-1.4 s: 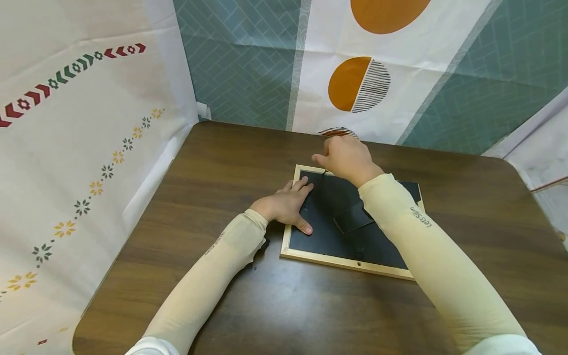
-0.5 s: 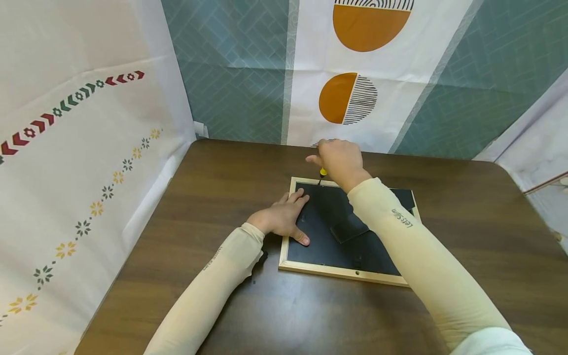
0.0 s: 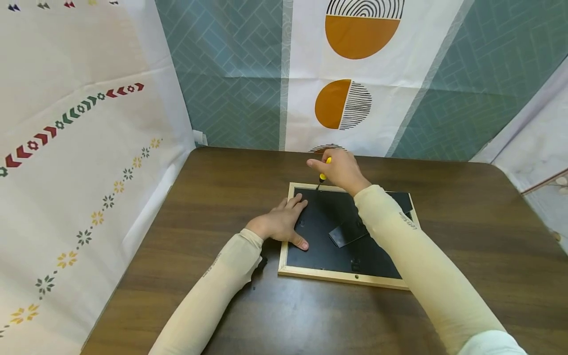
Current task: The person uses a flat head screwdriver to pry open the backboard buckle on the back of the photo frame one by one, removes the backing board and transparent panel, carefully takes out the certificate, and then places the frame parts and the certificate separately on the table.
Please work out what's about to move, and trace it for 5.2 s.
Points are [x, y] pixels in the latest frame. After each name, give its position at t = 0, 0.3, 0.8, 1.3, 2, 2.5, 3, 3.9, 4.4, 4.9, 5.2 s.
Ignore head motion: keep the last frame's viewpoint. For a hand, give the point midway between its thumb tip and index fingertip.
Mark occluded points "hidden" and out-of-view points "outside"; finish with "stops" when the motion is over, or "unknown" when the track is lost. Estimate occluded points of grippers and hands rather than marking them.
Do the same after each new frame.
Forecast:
yellow-handled screwdriver: [323, 176] [326, 174] [343, 172] [388, 193] [390, 210] [384, 205] [378, 201] [379, 197] [383, 188] [382, 185] [377, 184]
right hand: [313, 167] [315, 168] [334, 168] [383, 190] [385, 211] [383, 209] [374, 210] [378, 202] [384, 188] [388, 181] [385, 174]

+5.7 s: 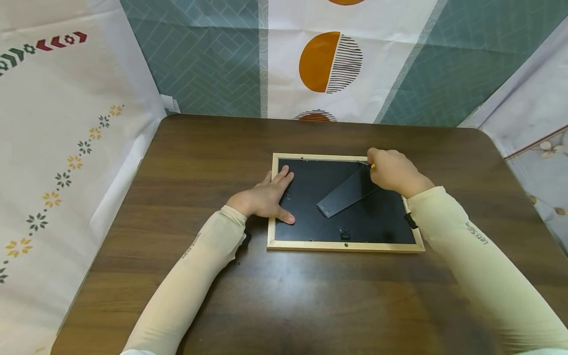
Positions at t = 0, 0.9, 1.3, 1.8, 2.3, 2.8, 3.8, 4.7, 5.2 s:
yellow-handled screwdriver: [372, 166] [367, 159] [365, 156] [372, 146] [402, 156] [429, 159] [377, 193] [377, 206] [378, 200]
right hand: [369, 166] [373, 157] [369, 151] [365, 147] [399, 151] [422, 157] [371, 196] [360, 209] [361, 201]

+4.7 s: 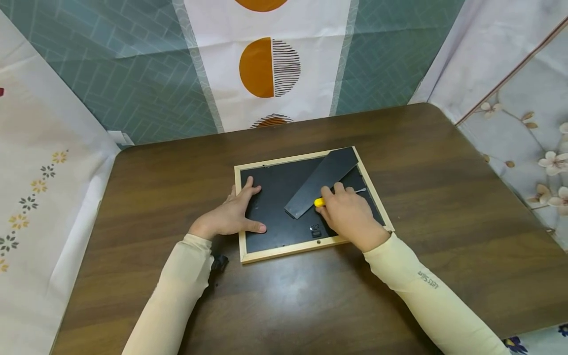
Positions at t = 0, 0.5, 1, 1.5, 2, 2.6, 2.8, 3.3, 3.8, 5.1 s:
yellow-handled screwdriver: [335, 198] [336, 192] [336, 191] [349, 177] [376, 167] [363, 160] [354, 157] [338, 159] [329, 160] [341, 157]
right hand: [321, 205] [320, 197] [323, 196] [342, 184] [369, 167] [355, 160] [347, 159] [330, 162] [323, 164] [338, 163]

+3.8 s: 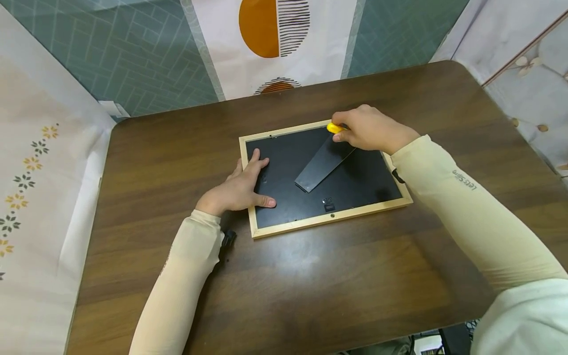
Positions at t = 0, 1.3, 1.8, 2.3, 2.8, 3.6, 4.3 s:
yellow-handled screwdriver: [342, 131] [355, 128] [379, 123] [397, 121] [441, 109] [483, 164] [486, 174]
right hand: [335, 136] [352, 134] [374, 125] [391, 120] [433, 103] [468, 151] [464, 160]

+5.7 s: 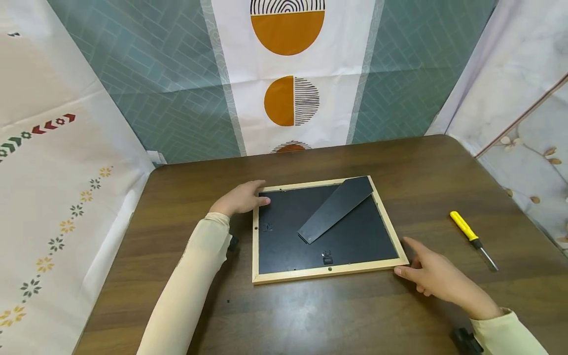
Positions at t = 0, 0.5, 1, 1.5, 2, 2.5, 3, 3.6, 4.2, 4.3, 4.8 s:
wooden photo frame: [323, 227] [320, 227] [316, 230] [319, 234] [315, 244] [315, 238] [314, 234] stops
black backing board with stand: [323, 227] [320, 227] [316, 230] [319, 234] [315, 244] [315, 238] [314, 234] [312, 234] stops
left hand: [264, 190] [255, 195] [249, 205] [246, 221] [258, 238] [265, 246] [258, 244] [262, 214] stops
right hand: [396, 256] [391, 249] [393, 235] [392, 221] [377, 210] [362, 194] [353, 189] [316, 215] [315, 233] [316, 231] [320, 230]

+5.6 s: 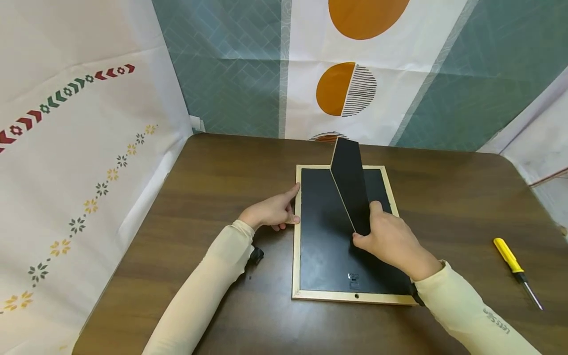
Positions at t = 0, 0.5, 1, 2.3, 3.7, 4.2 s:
black backing board with stand: [348, 228] [351, 227] [362, 235] [364, 246] stops
right hand: [361, 225] [365, 221] [376, 234] [382, 233] [372, 244] [383, 241]

